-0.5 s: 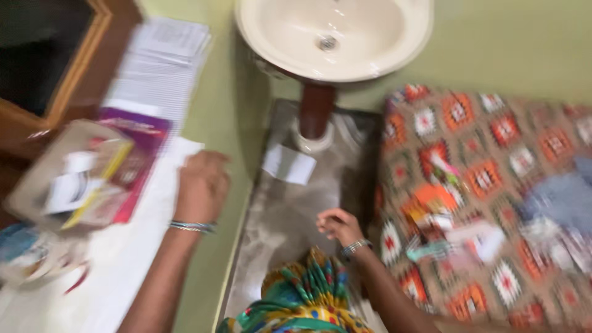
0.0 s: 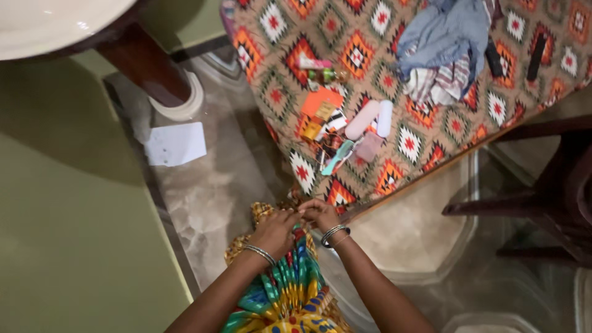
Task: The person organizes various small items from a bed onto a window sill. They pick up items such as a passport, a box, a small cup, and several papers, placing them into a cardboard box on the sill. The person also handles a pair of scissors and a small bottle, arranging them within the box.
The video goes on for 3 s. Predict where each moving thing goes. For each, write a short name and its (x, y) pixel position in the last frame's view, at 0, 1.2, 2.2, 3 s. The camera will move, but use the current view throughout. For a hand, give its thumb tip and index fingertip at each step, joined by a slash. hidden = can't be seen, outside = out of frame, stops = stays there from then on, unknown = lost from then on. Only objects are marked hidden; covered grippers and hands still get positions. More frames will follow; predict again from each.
small white card with black band: (336, 121) (339, 124) outside outside
left hand: (292, 236)/(300, 211) (294, 185)/(297, 182) (110, 277)/(106, 257) outside
right hand: (304, 211)/(303, 209) (342, 134)/(344, 136) (135, 284)/(116, 276) outside

